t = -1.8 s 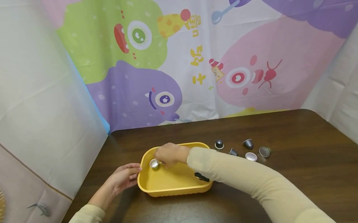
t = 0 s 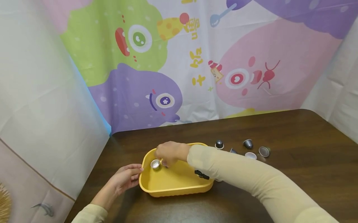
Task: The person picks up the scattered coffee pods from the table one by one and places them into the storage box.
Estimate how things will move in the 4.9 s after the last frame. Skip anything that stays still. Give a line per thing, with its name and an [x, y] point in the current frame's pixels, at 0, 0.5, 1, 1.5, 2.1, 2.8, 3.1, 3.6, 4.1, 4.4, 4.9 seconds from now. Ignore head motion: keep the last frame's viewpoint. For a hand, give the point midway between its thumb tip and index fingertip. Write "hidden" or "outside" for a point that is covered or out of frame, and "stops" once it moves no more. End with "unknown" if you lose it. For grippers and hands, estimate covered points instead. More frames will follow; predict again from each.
green coffee pod: hidden hidden hidden [226, 169] [226, 169] [226, 169] [226, 169] [227, 171] [227, 171] [228, 170] [229, 162]
right hand: [165, 159] [167, 153] [180, 148] [192, 150] [209, 154] [218, 162] [220, 165] [221, 170] [222, 171] [222, 168] [222, 161]

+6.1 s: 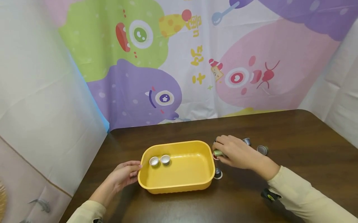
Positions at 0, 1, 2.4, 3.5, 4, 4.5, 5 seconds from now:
green coffee pod: [218, 153] [199, 147] [174, 145] [164, 154] [156, 165] [154, 171] [152, 172]
right hand: [212, 152] [195, 146] [172, 145] [163, 154] [155, 164] [154, 169] [153, 170]

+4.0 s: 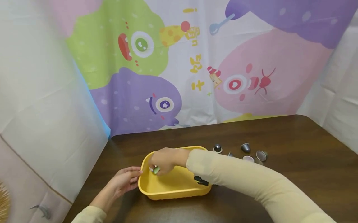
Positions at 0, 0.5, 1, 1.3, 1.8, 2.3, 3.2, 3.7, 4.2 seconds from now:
green coffee pod: [156, 170] [154, 176] [152, 177] [152, 177] [155, 177] [158, 178] stops
right hand: [155, 169] [154, 174] [153, 175] [153, 175] [154, 172] [158, 166] [180, 156] [196, 153] [208, 156]

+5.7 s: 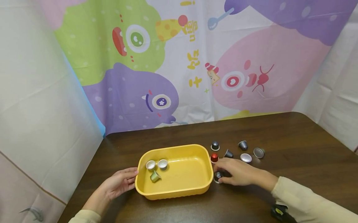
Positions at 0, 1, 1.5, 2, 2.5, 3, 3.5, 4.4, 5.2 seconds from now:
dark gray coffee pod: [218, 177] [219, 177] [222, 172] [224, 167] [224, 165] [222, 161] [219, 158] [206, 152] [191, 152]
right hand: [212, 174] [212, 175] [216, 170] [218, 166] [219, 163] [217, 160] [214, 157] [200, 152] [187, 152]

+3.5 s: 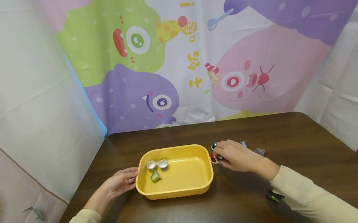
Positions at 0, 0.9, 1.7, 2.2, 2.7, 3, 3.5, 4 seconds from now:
dark gray coffee pod: [219, 158] [206, 152] [191, 152] [177, 154] [171, 156] [167, 160] [162, 167] [160, 172]
right hand: [214, 157] [201, 152] [187, 152] [174, 155] [169, 155] [166, 160] [162, 165] [162, 168]

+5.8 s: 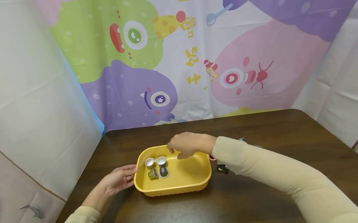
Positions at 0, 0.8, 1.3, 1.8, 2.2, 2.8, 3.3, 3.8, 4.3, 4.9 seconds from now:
right hand: [175, 154] [186, 150] [198, 150] [213, 147] [223, 147] [229, 149] [233, 152] [233, 153] [234, 153] [232, 151]

